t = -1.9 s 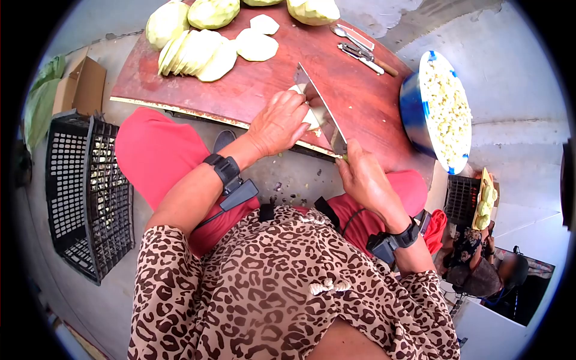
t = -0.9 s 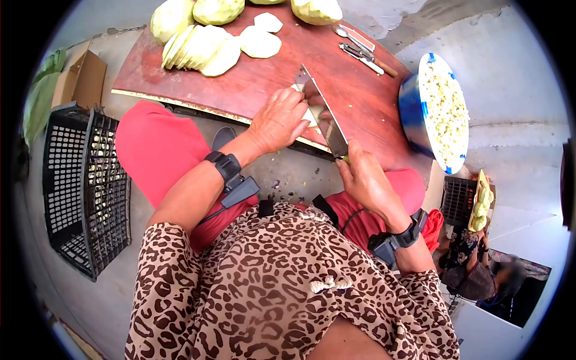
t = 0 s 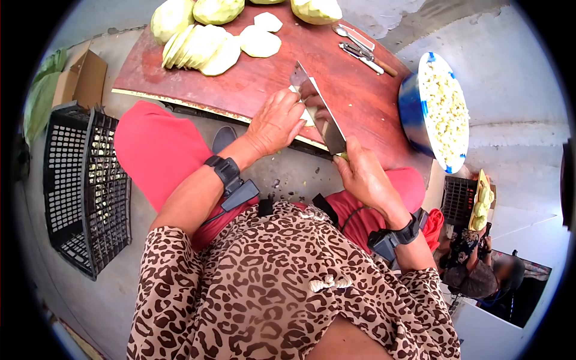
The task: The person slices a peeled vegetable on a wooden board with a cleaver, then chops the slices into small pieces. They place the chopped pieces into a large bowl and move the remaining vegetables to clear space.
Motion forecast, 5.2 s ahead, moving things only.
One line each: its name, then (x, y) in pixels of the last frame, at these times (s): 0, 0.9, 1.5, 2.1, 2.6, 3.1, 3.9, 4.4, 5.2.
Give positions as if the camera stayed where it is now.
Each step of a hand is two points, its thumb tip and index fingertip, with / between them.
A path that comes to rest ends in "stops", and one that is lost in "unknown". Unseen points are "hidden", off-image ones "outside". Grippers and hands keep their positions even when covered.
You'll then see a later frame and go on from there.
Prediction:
cleaver with green handle: (320, 111) (313, 108) (306, 89) (293, 87) (308, 106) (302, 84) (368, 111) (356, 114) (348, 101)
pale vegetable slice pieces: (303, 108) (306, 105) (301, 109) (309, 100) (312, 100) (314, 99) (319, 110) (315, 104) (307, 107)
left hand: (300, 123)/(302, 106) (298, 123)/(300, 109) (296, 123)/(299, 106) (293, 124)/(298, 108) (293, 121)/(295, 107) (290, 119)/(296, 102) (320, 127)/(323, 96) (313, 121)/(317, 88) (308, 123)/(300, 89)
right hand: (339, 160)/(349, 153) (330, 155)/(341, 148) (323, 139)/(330, 128) (311, 135)/(319, 127) (330, 156)/(335, 141) (319, 134)/(327, 126) (363, 157)/(371, 154) (355, 160)/(363, 156) (356, 142)/(361, 139)

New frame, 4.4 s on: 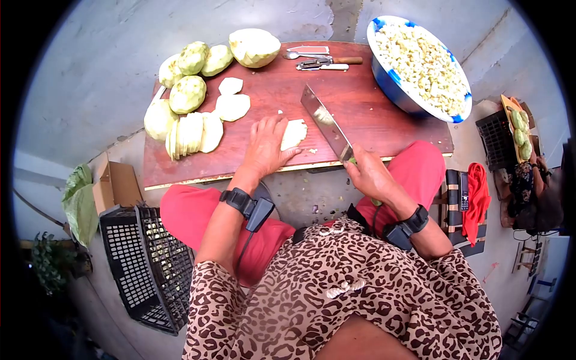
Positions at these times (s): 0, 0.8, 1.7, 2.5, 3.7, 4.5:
cleaver with green handle: (327, 124) (313, 118) (304, 131) (300, 137) (293, 139) (293, 140)
pale vegetable slice pieces: (292, 134) (287, 141) (281, 137) (286, 141) stops
left hand: (298, 150)/(286, 120) (296, 153)/(274, 130) (295, 153)/(269, 124) (296, 151)/(278, 128) (291, 152)/(278, 130) (290, 152)/(276, 134)
right hand: (347, 165)/(354, 158) (338, 149)/(343, 144) (336, 162)/(341, 153) (334, 173)/(339, 162) (328, 170)/(333, 164) (327, 171)/(333, 164)

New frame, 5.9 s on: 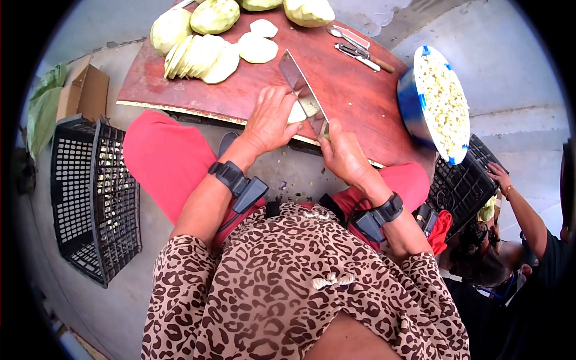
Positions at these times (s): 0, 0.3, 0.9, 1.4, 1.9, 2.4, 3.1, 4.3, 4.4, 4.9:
cleaver with green handle: (304, 94) (311, 107) (297, 89) (304, 106) (298, 87) (295, 104) (294, 105) (284, 101) (279, 92) (285, 103)
left hand: (297, 123)/(297, 96) (294, 124)/(293, 99) (293, 125)/(294, 100) (291, 124)/(289, 100) (290, 124)/(287, 98) (289, 123)/(282, 101) (286, 125)/(280, 102) (279, 123)/(277, 104) (278, 122)/(278, 102) (274, 123)/(268, 102)
right hand: (321, 139)/(332, 132) (332, 155)/(342, 148) (317, 135)/(327, 128) (328, 152)/(336, 147) (318, 134)/(326, 128) (319, 151)/(328, 142) (319, 152)/(329, 144) (311, 148)/(315, 137) (304, 140)/(309, 131) (313, 151)/(320, 138)

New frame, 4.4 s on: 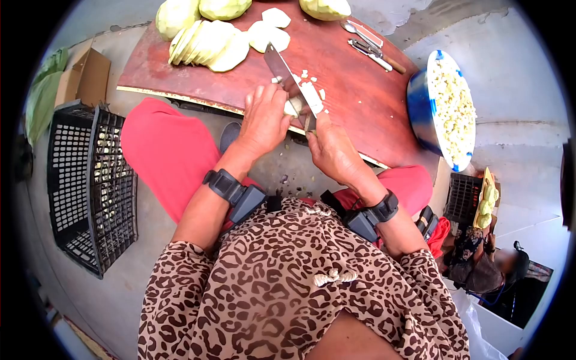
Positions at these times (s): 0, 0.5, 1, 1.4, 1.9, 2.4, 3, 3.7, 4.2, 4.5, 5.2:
cleaver with green handle: (290, 85) (297, 98) (287, 93) (315, 80) (342, 91) (335, 83) (345, 82) (362, 122) (330, 103) (325, 94) (335, 97)
pale vegetable slice pieces: (307, 97) (309, 98) (306, 98) (294, 99) (300, 91) (309, 85) (309, 78) (312, 94) (325, 85) (322, 79) (330, 99)
left hand: (287, 115)/(288, 95) (282, 116)/(278, 94) (284, 115)/(280, 95) (289, 111)/(287, 92) (286, 98)/(279, 80) (304, 63)/(313, 64) (287, 47)/(306, 57) (311, 101)/(296, 69) (336, 94)/(322, 64) (332, 85)/(317, 65) (331, 85)/(323, 77)
right hand: (313, 137)/(319, 127) (322, 148)/(330, 136) (310, 141)/(317, 134) (324, 136)/(331, 121) (342, 128)/(342, 125) (350, 123)/(344, 126) (348, 114)/(344, 117) (355, 154)/(355, 151) (319, 136)/(321, 133) (311, 128)/(313, 121) (319, 130)/(319, 124)

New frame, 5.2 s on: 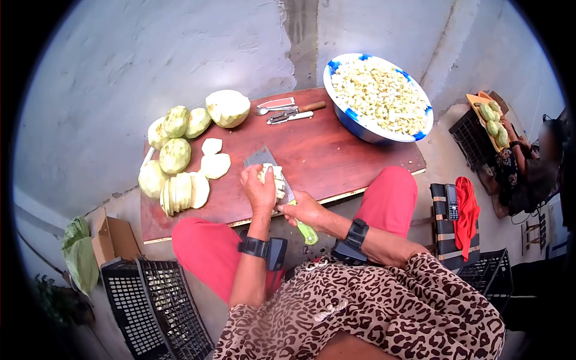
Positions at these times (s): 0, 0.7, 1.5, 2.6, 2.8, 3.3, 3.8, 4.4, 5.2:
cleaver with green handle: (273, 178) (294, 154) (386, 63) (392, 48) (412, 52) (369, 79) (378, 77) (364, 93) (267, 145)
pale vegetable slice pieces: (274, 181) (296, 154) (385, 60) hidden hidden hidden hidden hidden hidden
left hand: (269, 170)/(261, 168) (298, 140)/(285, 131) (317, 93)/(314, 91) (324, 141)/(319, 134) (343, 140)/(340, 134) (377, 139)/(376, 143) (383, 154)/(377, 154) (366, 163)/(363, 162) (276, 198)/(278, 196)
right hand: (278, 208)/(277, 204) (301, 182)/(301, 180) (390, 83)/(390, 86) (400, 82)/(406, 80) (401, 75)/(404, 74) (368, 103)/(361, 98) (346, 96)/(370, 64) (370, 77)/(371, 74) (328, 163)/(328, 159)

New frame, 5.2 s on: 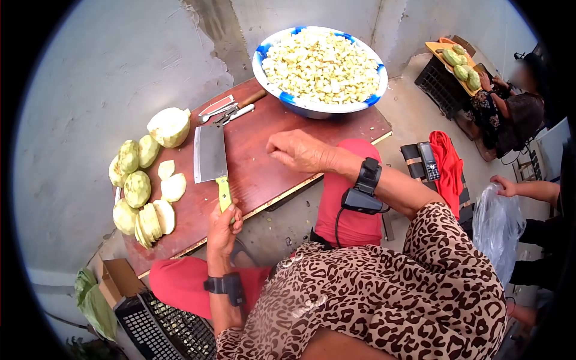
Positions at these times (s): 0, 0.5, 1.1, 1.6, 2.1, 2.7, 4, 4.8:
cleaver with green handle: (211, 154) (206, 168) (222, 171) (223, 170) (223, 170) (218, 172) (214, 176) (218, 189)
round pale vegetable slices: (174, 187) (174, 187) (174, 187) (176, 186) (185, 182) (203, 189) (218, 193) (216, 194)
left hand: (233, 204)/(236, 201) (230, 217)/(234, 213) (275, 222)/(272, 215) (188, 191)/(175, 181) (198, 186)/(181, 173) (215, 200)/(194, 182) (223, 195)/(215, 184) (223, 196)/(215, 186)
right hand: (274, 156)/(273, 151) (277, 202)/(276, 199) (260, 205)/(262, 209) (260, 204)/(263, 210) (258, 198)/(263, 213) (267, 192)/(260, 182) (249, 198)/(255, 188) (252, 208)/(259, 201)

